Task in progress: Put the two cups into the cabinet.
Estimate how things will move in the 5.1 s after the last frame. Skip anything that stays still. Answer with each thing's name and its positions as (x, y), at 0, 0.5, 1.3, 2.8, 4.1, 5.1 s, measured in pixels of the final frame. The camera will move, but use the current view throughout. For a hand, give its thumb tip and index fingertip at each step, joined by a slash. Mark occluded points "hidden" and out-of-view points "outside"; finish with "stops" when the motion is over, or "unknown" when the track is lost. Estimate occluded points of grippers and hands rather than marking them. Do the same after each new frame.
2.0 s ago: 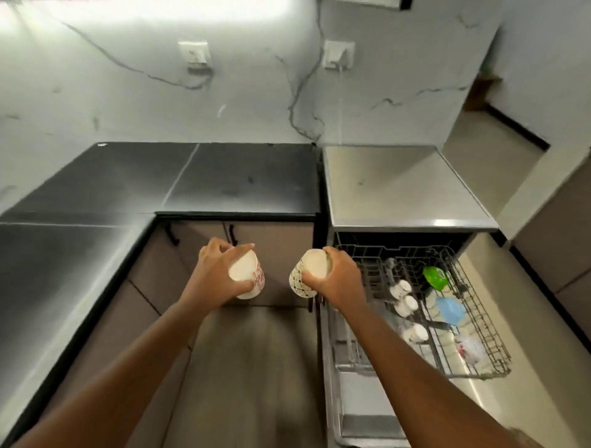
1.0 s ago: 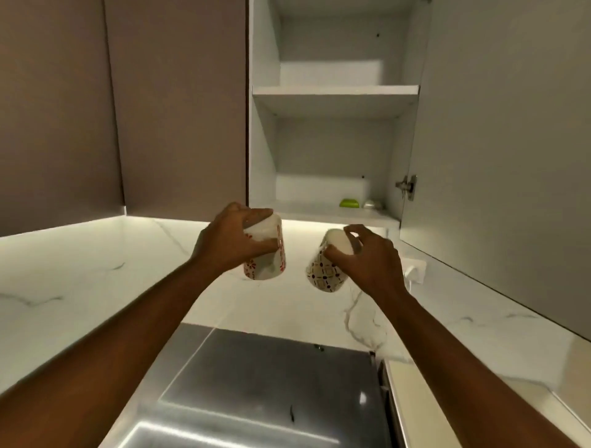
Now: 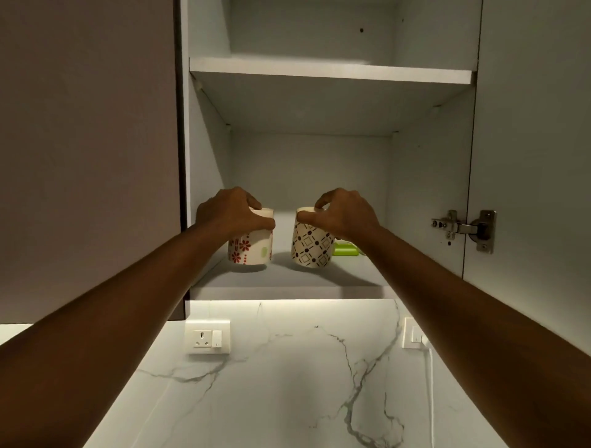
mug with black lattice pattern: (313, 239) (309, 244) (297, 238) (284, 236) stops
left hand: (273, 222)/(257, 206) (273, 228)/(256, 212) (268, 227)/(254, 213) (258, 234)/(252, 212) (304, 263)/(285, 227) unknown
right hand: (299, 212)/(317, 212) (291, 217)/(312, 220) (284, 218)/(297, 219) (293, 235)/(294, 203) (409, 270)/(405, 252) unknown

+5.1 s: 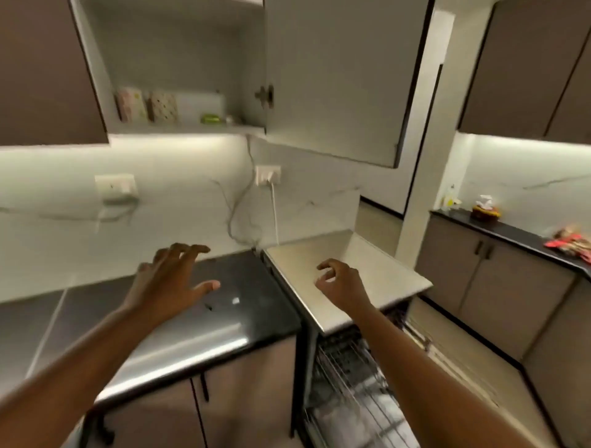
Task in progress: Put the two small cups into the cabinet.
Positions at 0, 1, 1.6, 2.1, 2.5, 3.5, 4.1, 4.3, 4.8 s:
small white teacup: hidden (401, 383) (401, 383) (401, 383) (401, 383) (400, 401) (309, 433) (248, 406) (197, 186)
small white teacup with blue flower: hidden (425, 411) (425, 411) (425, 411) (425, 411) (438, 407) (378, 408) (333, 370) (265, 199)
left hand: (219, 282)/(208, 248) outside/(420, 429) (439, 401)/(429, 381) (423, 383)/(416, 366) (407, 393)/(407, 371) (409, 410)/(399, 392) outside/(315, 418) (261, 426)/(255, 386) (213, 196)/(200, 160)
right hand: (315, 280)/(316, 270) outside (509, 437)/(518, 431) (456, 407)/(459, 389) (438, 420)/(426, 393) (443, 411)/(440, 394) (381, 425)/(380, 398) (336, 388)/(331, 358) (260, 209)/(265, 182)

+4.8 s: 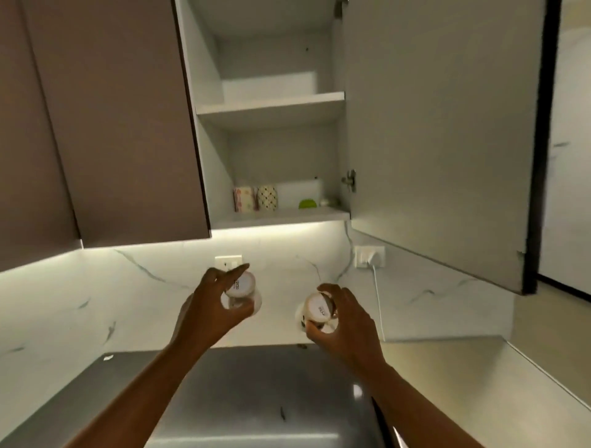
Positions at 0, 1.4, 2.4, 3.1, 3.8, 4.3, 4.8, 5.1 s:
small white teacup: (241, 292) (246, 203) (243, 205) (246, 205) hidden hidden hidden hidden
small white teacup with blue flower: (317, 311) (285, 199) (287, 201) stops
left hand: (254, 305)/(245, 265) (253, 201)/(245, 191) (249, 204)/(242, 194) (246, 199)/(241, 192) (249, 197)/(244, 191) (248, 193)/(242, 188) (244, 194)/(239, 188) (234, 209)/(230, 200)
right hand: (304, 327)/(318, 290) (276, 196)/(281, 189) (278, 202)/(285, 191) (282, 203)/(283, 193) (281, 201)/(288, 191) (276, 190)/(280, 179) (286, 196)/(292, 184) (298, 211)/(304, 196)

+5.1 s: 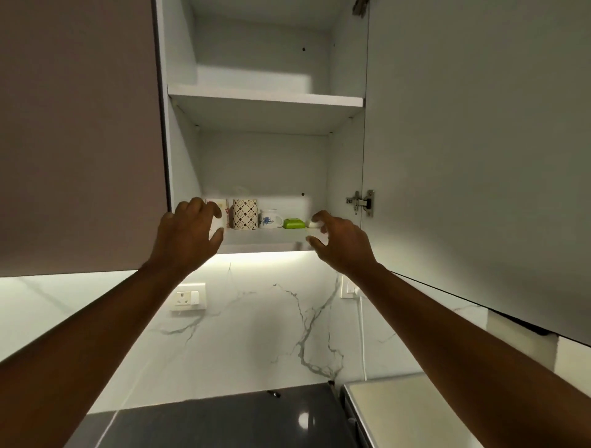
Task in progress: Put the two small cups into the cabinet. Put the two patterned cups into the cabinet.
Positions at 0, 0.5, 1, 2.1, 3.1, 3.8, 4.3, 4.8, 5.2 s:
left hand: (220, 231)/(213, 217) (247, 361)/(239, 329) outside outside outside outside outside unknown
right hand: (308, 238)/(315, 220) (368, 351)/(368, 313) outside unknown

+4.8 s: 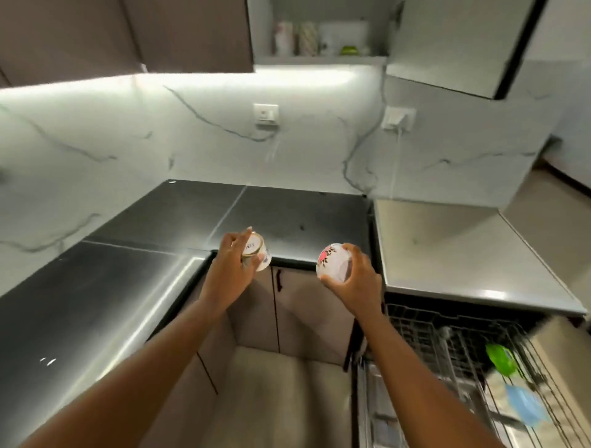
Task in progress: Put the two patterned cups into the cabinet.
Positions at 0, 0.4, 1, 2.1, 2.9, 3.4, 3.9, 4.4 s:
small gold-trimmed teacup with blue flower: (256, 250) (225, 181) (263, 52) (302, 44) stops
round white cup with red floral print: (333, 263) (300, 182) (317, 43) (353, 47) stops
left hand: (261, 255)/(251, 230) (228, 178)/(226, 161) (272, 48)/(266, 34) (310, 38)/(307, 32) (307, 49)/(299, 35) (308, 47)/(299, 36) (307, 46)/(296, 35) (305, 48)/(292, 23)
right hand: (319, 276)/(342, 247) (286, 190)/(306, 163) (305, 55)/(330, 15) (343, 49)/(358, 38) (352, 48)/(360, 35) stops

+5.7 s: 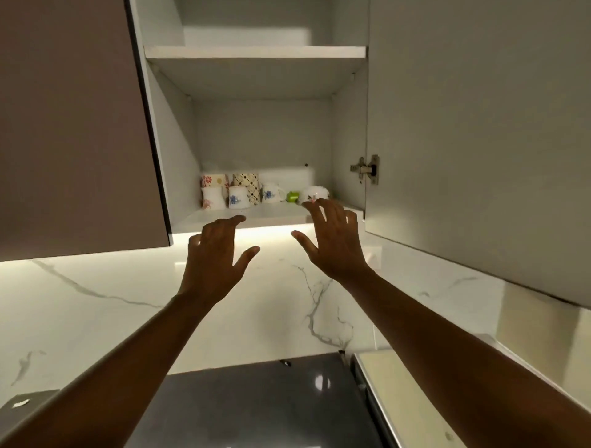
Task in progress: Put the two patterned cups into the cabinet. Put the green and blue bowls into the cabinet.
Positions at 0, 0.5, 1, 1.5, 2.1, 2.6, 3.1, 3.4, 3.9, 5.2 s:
left hand: (256, 246)/(240, 220) outside/(278, 410) outside unknown
right hand: (297, 230)/(309, 207) outside/(402, 443) outside unknown

